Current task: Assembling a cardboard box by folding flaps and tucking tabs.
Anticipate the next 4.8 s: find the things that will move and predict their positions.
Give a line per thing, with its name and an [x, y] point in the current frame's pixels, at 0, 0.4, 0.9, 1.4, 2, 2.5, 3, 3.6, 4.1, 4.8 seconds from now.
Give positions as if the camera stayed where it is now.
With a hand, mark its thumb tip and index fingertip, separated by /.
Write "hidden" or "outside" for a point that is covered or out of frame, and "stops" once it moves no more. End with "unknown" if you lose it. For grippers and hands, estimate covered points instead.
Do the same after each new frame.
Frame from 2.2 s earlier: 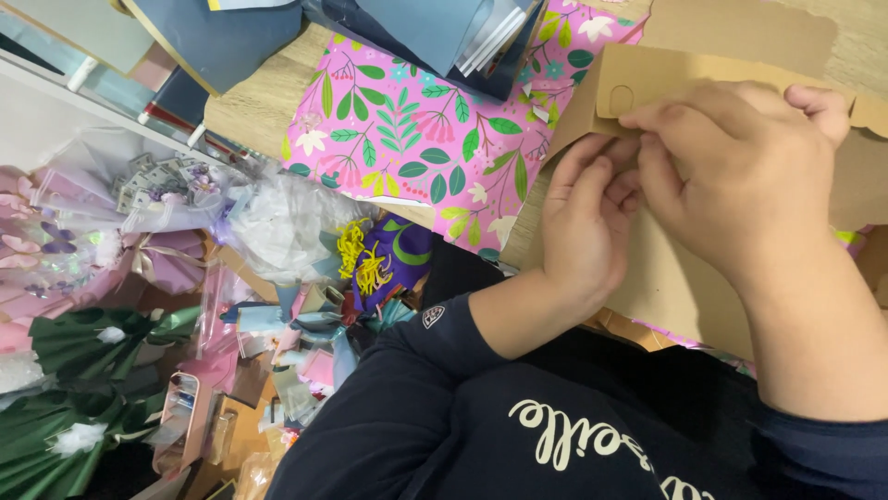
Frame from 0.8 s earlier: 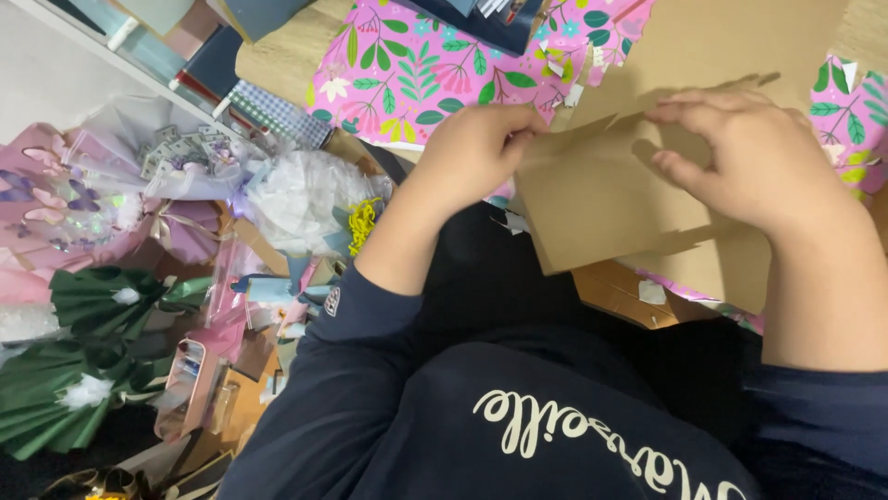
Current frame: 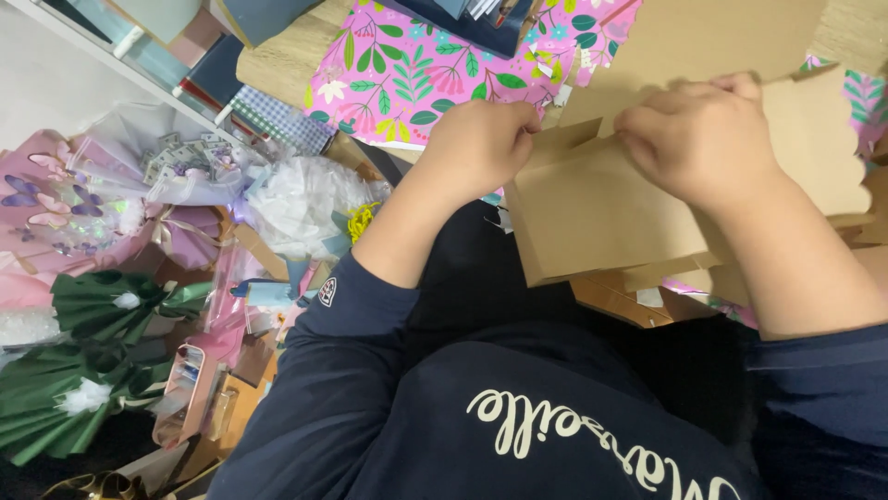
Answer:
brown cardboard box: [666, 187] [669, 198] [642, 194] [639, 211] [639, 235] [653, 238] [655, 253] [658, 258] [656, 250] [651, 259]
left hand: [510, 134]/[526, 145] [554, 156]/[556, 163] [562, 156]/[546, 177] [562, 193]/[554, 201] [546, 222]/[557, 216] [553, 226]/[558, 219] [561, 220]/[571, 212] [579, 228]/[592, 229] [585, 222]/[587, 231] [588, 226]/[576, 248]
right hand: [637, 118]/[637, 138] [623, 117]/[629, 139] [640, 131]/[647, 78] [630, 133]/[620, 165] [623, 165]/[621, 195] [630, 159]/[634, 183] [619, 230]/[620, 249] [623, 228]/[623, 246] [622, 234]/[631, 251] [609, 237]/[605, 228]

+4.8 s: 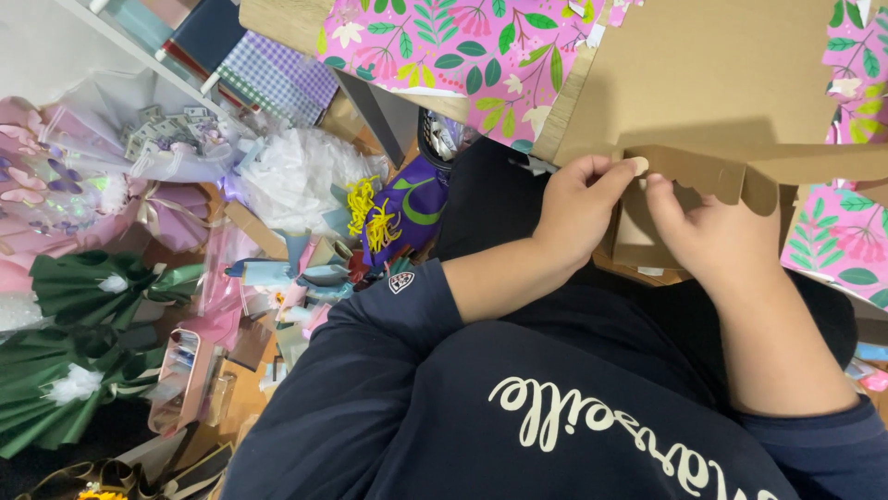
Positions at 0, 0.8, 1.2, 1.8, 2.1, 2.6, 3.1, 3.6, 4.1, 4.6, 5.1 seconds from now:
brown cardboard box: [708, 192] [710, 198] [706, 198] [717, 204] [728, 182] [717, 168] [722, 160] [732, 144] [733, 120] [727, 130] [725, 134]
left hand: [638, 162]/[623, 187] [637, 167]/[630, 186] [635, 169]/[619, 187] [646, 174]/[623, 186] [652, 163]/[628, 173] [654, 131]/[630, 139] [655, 124]/[641, 143] [672, 180]/[675, 168] [652, 134]/[663, 138] [641, 139]/[644, 141] [628, 142]/[629, 149]
right hand: [661, 172]/[655, 164] [660, 183]/[667, 184] [653, 177]/[664, 177] [672, 180]/[675, 174] [665, 169]/[676, 153] [672, 153]/[679, 154] [667, 133]/[666, 126] [658, 138]/[653, 129] [674, 150]/[663, 145] [649, 162]/[643, 179] [639, 168]/[640, 177]

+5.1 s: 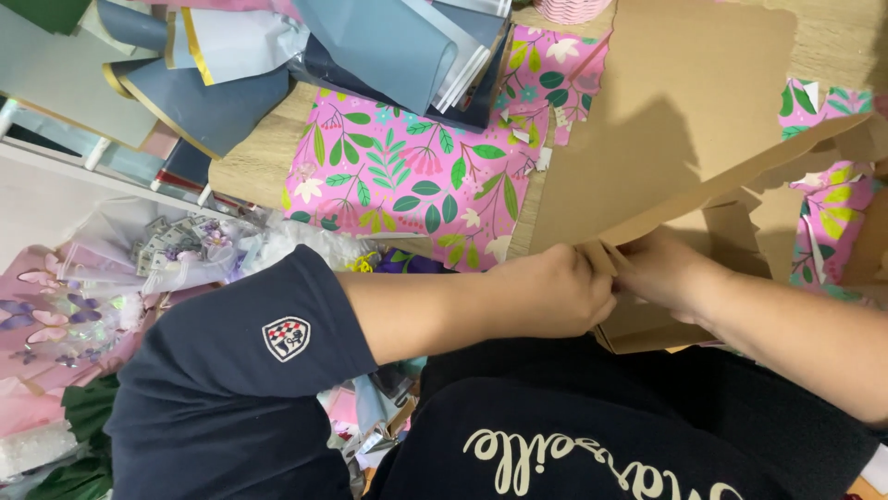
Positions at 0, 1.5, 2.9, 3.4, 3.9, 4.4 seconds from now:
brown cardboard box: [687, 250] [606, 222] [621, 215] [577, 228] [591, 234] [583, 226]
left hand: [585, 286]/[589, 287] [608, 337]/[626, 302] [611, 327]/[611, 335] [622, 320]/[614, 292] [677, 310]/[630, 287] [642, 284]/[628, 285]
right hand: [612, 271]/[617, 274] [722, 270]/[735, 258] [659, 284]/[664, 282] [670, 302]/[699, 307] [639, 300]/[629, 306] [650, 296]/[637, 294]

